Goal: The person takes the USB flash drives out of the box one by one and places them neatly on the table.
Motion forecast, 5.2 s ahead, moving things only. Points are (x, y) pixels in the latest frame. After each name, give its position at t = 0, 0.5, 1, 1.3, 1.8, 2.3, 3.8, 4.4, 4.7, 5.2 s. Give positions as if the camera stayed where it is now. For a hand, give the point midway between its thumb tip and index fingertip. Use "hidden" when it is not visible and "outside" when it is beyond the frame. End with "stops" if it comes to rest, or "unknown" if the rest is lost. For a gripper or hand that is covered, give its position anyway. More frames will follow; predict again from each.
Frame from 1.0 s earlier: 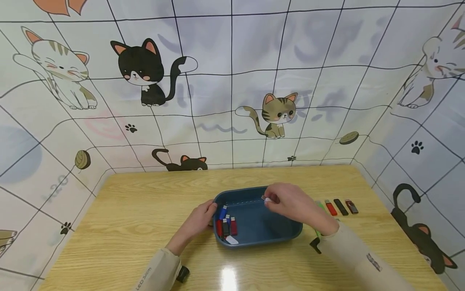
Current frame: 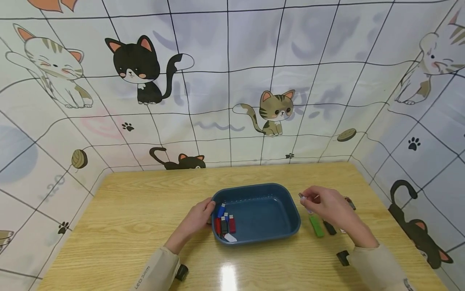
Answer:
white and lilac USB flash drive: (304, 198) (321, 202) (340, 212) (351, 221) (354, 227) (354, 228) hidden (352, 224) stops
right hand: (304, 201) (321, 204) (342, 210) (349, 214) (352, 218) (353, 221) (273, 192) (242, 191) (234, 202) (231, 218)

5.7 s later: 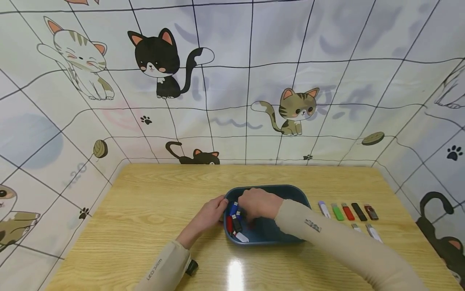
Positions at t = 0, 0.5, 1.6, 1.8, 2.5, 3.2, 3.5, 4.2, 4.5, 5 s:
dark red USB flash drive: (250, 223) (257, 221) hidden hidden hidden hidden hidden (292, 215) (308, 215) (337, 222)
right hand: (250, 220) (252, 217) (251, 216) (251, 216) (256, 215) (265, 215) (269, 213) (286, 212) (302, 211) (332, 216)

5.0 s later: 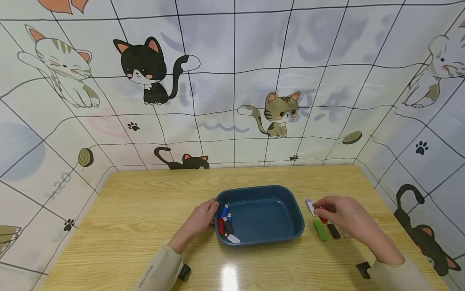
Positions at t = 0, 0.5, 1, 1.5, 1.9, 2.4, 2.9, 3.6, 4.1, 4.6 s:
dark red USB flash drive: (322, 217) (345, 219) (364, 223) (369, 228) (369, 229) (368, 229) stops
right hand: (317, 212) (342, 211) (361, 215) (368, 222) (367, 224) (367, 225) (367, 225) (338, 201) (301, 199) (292, 199)

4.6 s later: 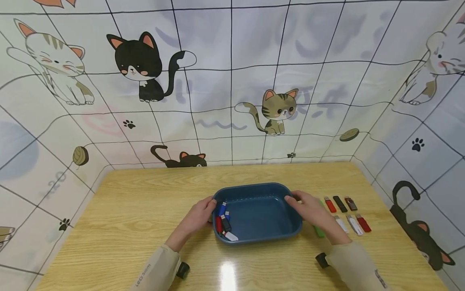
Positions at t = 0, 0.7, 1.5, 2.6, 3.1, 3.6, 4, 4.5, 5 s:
blue plastic box: (257, 213) (245, 211) stops
blue USB flash drive: (222, 209) (222, 209) hidden (241, 203) stops
blue USB flash drive: (227, 217) (227, 217) hidden hidden (233, 208) stops
white USB flash drive with red trim: (231, 236) (231, 236) (231, 236) (241, 218) stops
left hand: (222, 201) (209, 195) (224, 203) (241, 204) (234, 201) (231, 208) (231, 206) stops
right hand: (289, 197) (280, 197) stops

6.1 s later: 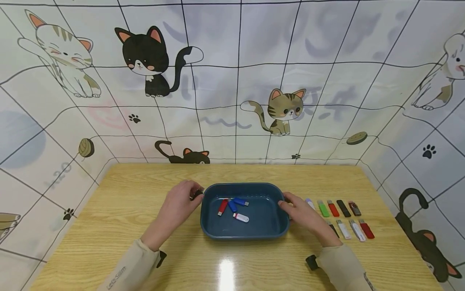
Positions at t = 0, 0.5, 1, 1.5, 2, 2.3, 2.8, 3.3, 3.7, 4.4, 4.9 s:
black USB flash drive: (196, 193) (181, 200) (172, 210) (171, 217) (171, 218) stops
left hand: (204, 194) (187, 202) (176, 213) (172, 217) (174, 218) (175, 212) (206, 194) (227, 207) (227, 210) (224, 209) (227, 213)

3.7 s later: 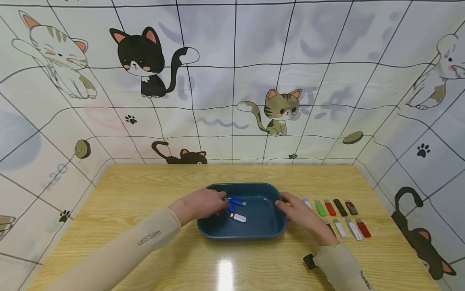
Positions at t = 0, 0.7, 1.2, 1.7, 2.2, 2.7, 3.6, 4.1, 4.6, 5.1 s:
bright red USB flash drive: (219, 211) (218, 213) (217, 214) (219, 214) (221, 214) (223, 214) (202, 200) (186, 197) (169, 202) (158, 209)
left hand: (224, 210) (222, 209) (224, 214) (226, 212) (225, 212) (228, 211) (210, 204) (192, 201) (175, 203) (163, 210)

